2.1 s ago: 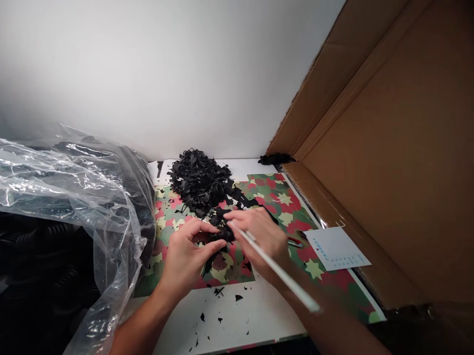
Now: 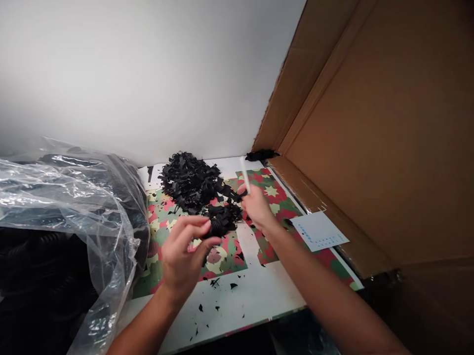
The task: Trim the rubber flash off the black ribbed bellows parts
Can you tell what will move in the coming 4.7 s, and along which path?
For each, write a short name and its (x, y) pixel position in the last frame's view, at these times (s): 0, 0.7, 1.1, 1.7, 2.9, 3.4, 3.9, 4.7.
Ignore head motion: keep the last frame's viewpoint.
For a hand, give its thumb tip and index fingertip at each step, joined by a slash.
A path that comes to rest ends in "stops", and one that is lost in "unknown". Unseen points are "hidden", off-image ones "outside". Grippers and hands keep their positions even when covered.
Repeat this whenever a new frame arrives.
white-handled trimming knife: (246, 179) (227, 210) (264, 200) (249, 250) (248, 254) (239, 273) (254, 245) (253, 245)
black ribbed rubber bellows: (213, 228) (206, 223) (205, 230) (198, 235) (198, 235) (198, 236) (200, 232) (198, 231)
left hand: (215, 231)/(210, 232) (210, 227)/(205, 218) (210, 229)/(207, 227) (205, 235)/(207, 235) (203, 235)/(204, 240) (201, 238)/(204, 242) (209, 231)/(205, 236) (207, 230)/(205, 229)
right hand: (231, 189)/(235, 197) (209, 213)/(222, 228) (245, 195)/(223, 209) (211, 237)/(209, 243) (209, 238)/(208, 243) (210, 238)/(206, 250) (215, 228)/(214, 234) (212, 232)/(214, 237)

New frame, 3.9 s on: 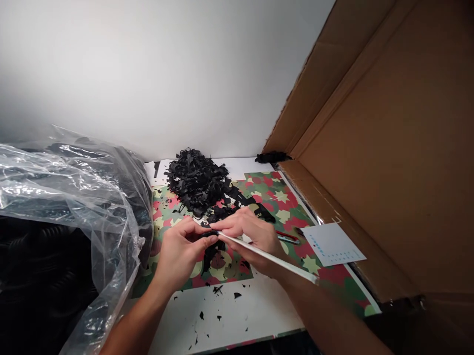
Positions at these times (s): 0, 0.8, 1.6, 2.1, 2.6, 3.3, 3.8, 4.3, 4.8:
white-handled trimming knife: (267, 256) (265, 256) (272, 232) (263, 249) (261, 255) (250, 263) (271, 221) (252, 215) (289, 215)
black ribbed rubber bellows: (207, 235) (205, 233) (208, 231) (203, 231) (201, 232) (206, 227) (213, 223) (215, 223) (206, 230)
left hand: (216, 234)/(212, 239) (214, 233)/(212, 232) (214, 232)/(210, 229) (210, 227)/(208, 234) (207, 227)/(206, 235) (213, 228)/(208, 234) (220, 231)/(212, 216) (221, 229)/(214, 216) (214, 228)/(211, 226)
right hand: (224, 232)/(222, 240) (221, 237)/(223, 243) (232, 215)/(237, 226) (220, 233)/(223, 241) (218, 231)/(219, 242) (228, 220)/(216, 220) (243, 208)/(237, 215) (219, 221)/(218, 227) (266, 193)/(234, 217)

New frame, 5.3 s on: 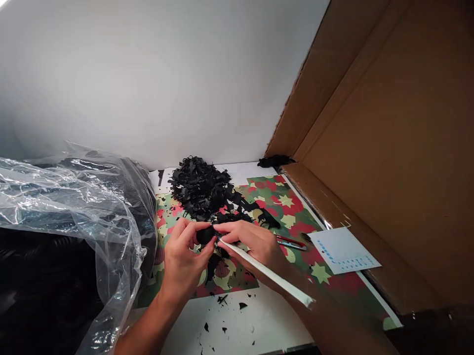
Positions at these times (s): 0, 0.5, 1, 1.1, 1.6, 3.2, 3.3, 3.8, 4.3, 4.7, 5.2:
white-handled trimming knife: (264, 270) (257, 277) (269, 256) (269, 256) (270, 245) (258, 183) (256, 174) (259, 179) (261, 184) (268, 184) (242, 221)
black ribbed rubber bellows: hidden hidden hidden hidden hidden hidden hidden hidden (258, 193) (238, 199) (210, 235)
left hand: (208, 234)/(211, 227) (209, 237)/(212, 228) (212, 237)/(213, 230) (213, 239)/(213, 230) (194, 221)/(207, 213) (248, 303)/(261, 311) (245, 280)/(253, 290) (209, 240)/(214, 250) (215, 247)/(218, 262) (211, 239)/(208, 223) (218, 244)/(211, 224)
right hand: (223, 242)/(222, 247) (222, 243)/(218, 248) (226, 233)/(226, 241) (226, 233)/(230, 241) (239, 209)/(229, 216) (246, 177)/(237, 192) (247, 170)/(245, 175) unknown

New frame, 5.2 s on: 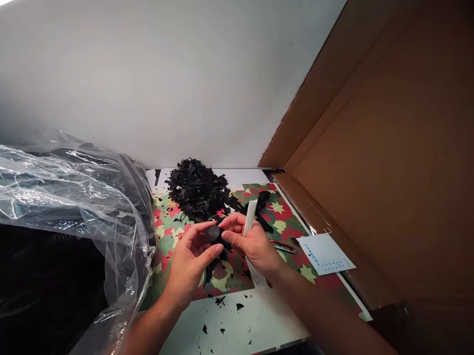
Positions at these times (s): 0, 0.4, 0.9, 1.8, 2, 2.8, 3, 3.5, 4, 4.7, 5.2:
white-handled trimming knife: (248, 222) (252, 225) (262, 220) (252, 231) (253, 228) (271, 213) (285, 228) (281, 271) (279, 265) (302, 215) (258, 216)
left hand: (224, 244)/(215, 225) (229, 248)/(220, 228) (225, 245)/(215, 229) (225, 246)/(217, 225) (225, 246)/(220, 224) (223, 240)/(219, 238) (220, 239)/(217, 239) (216, 237)/(213, 238) (215, 236)/(213, 236) unknown
right hand: (219, 232)/(221, 230) (220, 242)/(223, 231) (227, 236)/(234, 227) (217, 239)/(224, 236) (220, 238)/(226, 233) (249, 207)/(233, 223) (281, 209)/(242, 225) (232, 246)/(235, 252) (229, 244)/(230, 249) (272, 196)/(268, 199) (246, 196)/(255, 201)

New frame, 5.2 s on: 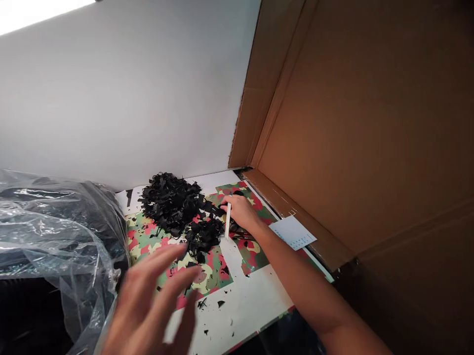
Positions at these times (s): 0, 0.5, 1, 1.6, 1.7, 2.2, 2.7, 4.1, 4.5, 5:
white-handled trimming knife: (228, 219) (224, 255) (236, 253) (217, 262) (221, 260) (225, 249) (224, 269) (237, 251) (226, 262) (226, 236)
black ribbed rubber bellows: (226, 207) (185, 245) (183, 244) (189, 252) (190, 250) (185, 247) (184, 248) (178, 241) (174, 244) (184, 243)
left hand: (181, 296)/(179, 273) (193, 248)/(190, 237) (192, 248)/(188, 234) (204, 255)/(194, 248) (204, 253)/(195, 247) (195, 244)/(191, 247) (192, 244)/(189, 245) (184, 244)/(174, 239) (183, 246)/(173, 242) (188, 250)/(178, 252)
right hand: (214, 203)/(224, 206) (198, 231)/(192, 230) (205, 232)/(192, 234) (199, 241)/(201, 250) (206, 237)/(205, 244) (197, 229)/(201, 238) (197, 242)/(188, 246) (204, 233)/(200, 227) (193, 251)/(194, 254) (209, 219)/(206, 225)

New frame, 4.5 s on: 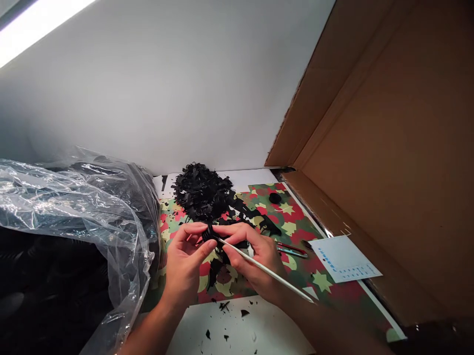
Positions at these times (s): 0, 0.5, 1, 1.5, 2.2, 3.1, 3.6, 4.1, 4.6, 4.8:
white-handled trimming knife: (264, 268) (260, 237) (287, 234) (235, 265) (317, 293) (243, 241) (256, 220) (282, 218) (285, 261) (283, 261)
black ribbed rubber bellows: (208, 235) (217, 238) (213, 229) (223, 237) (241, 274) (220, 246) (226, 237) (213, 238) (217, 243) (217, 242)
left hand: (215, 239)/(204, 232) (221, 244)/(210, 243) (212, 231)/(204, 219) (226, 245)/(223, 232) (235, 271)/(240, 283) (215, 227)/(218, 242) (230, 242)/(224, 230) (224, 238)/(220, 234) (227, 242)/(225, 240) (227, 242)/(225, 238)
right hand: (225, 245)/(226, 249) (243, 215)/(238, 220) (245, 220)/(232, 212) (222, 235)/(240, 248) (251, 289)/(262, 280) (219, 249)/(231, 249) (234, 233)/(239, 242) (267, 202)/(242, 226) (235, 249)/(238, 255) (234, 248)/(238, 253)

